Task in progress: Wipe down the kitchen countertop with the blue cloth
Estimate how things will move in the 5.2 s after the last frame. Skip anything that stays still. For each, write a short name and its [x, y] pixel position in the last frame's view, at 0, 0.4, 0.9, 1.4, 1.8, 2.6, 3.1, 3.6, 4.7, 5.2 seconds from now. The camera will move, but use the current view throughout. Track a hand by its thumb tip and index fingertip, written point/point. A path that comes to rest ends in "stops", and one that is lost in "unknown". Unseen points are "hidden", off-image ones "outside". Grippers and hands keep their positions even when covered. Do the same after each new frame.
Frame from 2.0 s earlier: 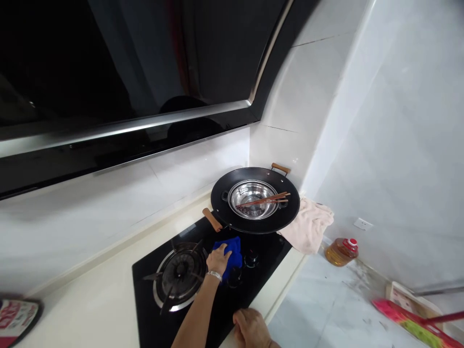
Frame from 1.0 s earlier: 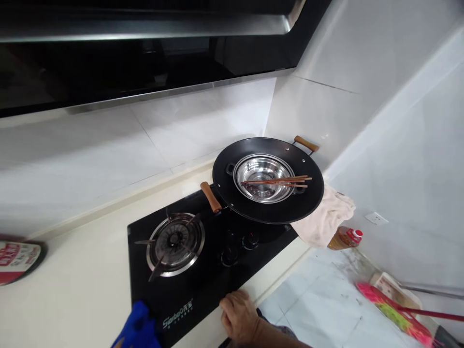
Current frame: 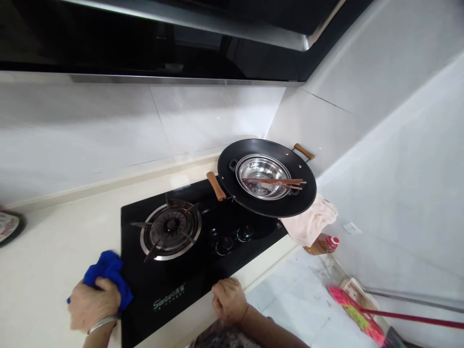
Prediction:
blue cloth: [105, 278] [105, 279] [103, 278] [106, 281] [110, 309] [108, 273] [108, 243] [109, 238] hidden [98, 304]
left hand: [124, 275]/[110, 275] [107, 281]/[91, 283] [99, 276]/[89, 284] [102, 277]/[93, 284] [110, 308]/[109, 297] [109, 267]/[102, 262] [108, 237]/[99, 237] [109, 234]/[102, 232] unknown
right hand: [218, 298]/[215, 299] [218, 296]/[215, 297] [219, 298]/[215, 297] [220, 297]/[216, 300] [219, 295]/[216, 300] [220, 294]/[216, 300] [220, 295]/[217, 299] [220, 295]/[215, 295] [220, 295]/[215, 296] [220, 281]/[217, 283]

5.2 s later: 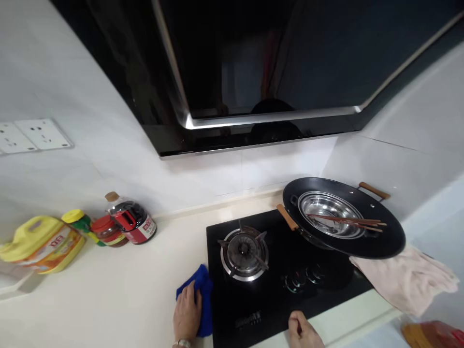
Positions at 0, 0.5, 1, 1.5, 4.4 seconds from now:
blue cloth: [198, 298] [204, 237] [205, 220] [205, 226] [179, 253]
left hand: [196, 291]/[195, 283] [204, 233]/[203, 229] [207, 215]/[205, 212] [206, 223]/[207, 218] [179, 250]/[180, 242]

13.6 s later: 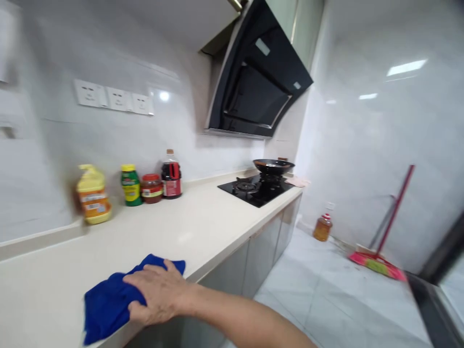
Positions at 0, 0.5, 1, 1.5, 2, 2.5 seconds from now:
blue cloth: [123, 295] [238, 213] [172, 222] [81, 330] [212, 233] hidden
right hand: [127, 312]/[123, 280] [236, 216]/[239, 210] [166, 227]/[171, 218] outside/[68, 323] [209, 237]/[210, 228] unknown

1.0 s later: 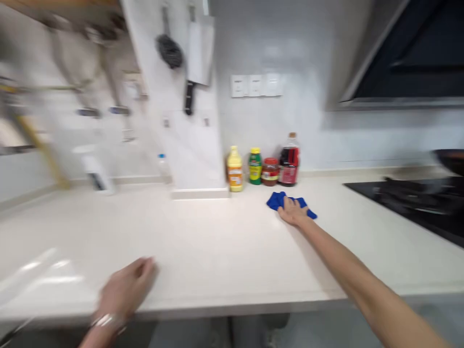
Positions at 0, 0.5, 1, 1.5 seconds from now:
blue cloth: [289, 204] [235, 263] [342, 238] hidden
left hand: [151, 264]/[152, 275] [148, 272]/[149, 279] [115, 268]/[117, 276] [112, 269]/[117, 282]
right hand: [283, 207]/[287, 199] [233, 279]/[228, 251] [339, 242]/[336, 228] unknown

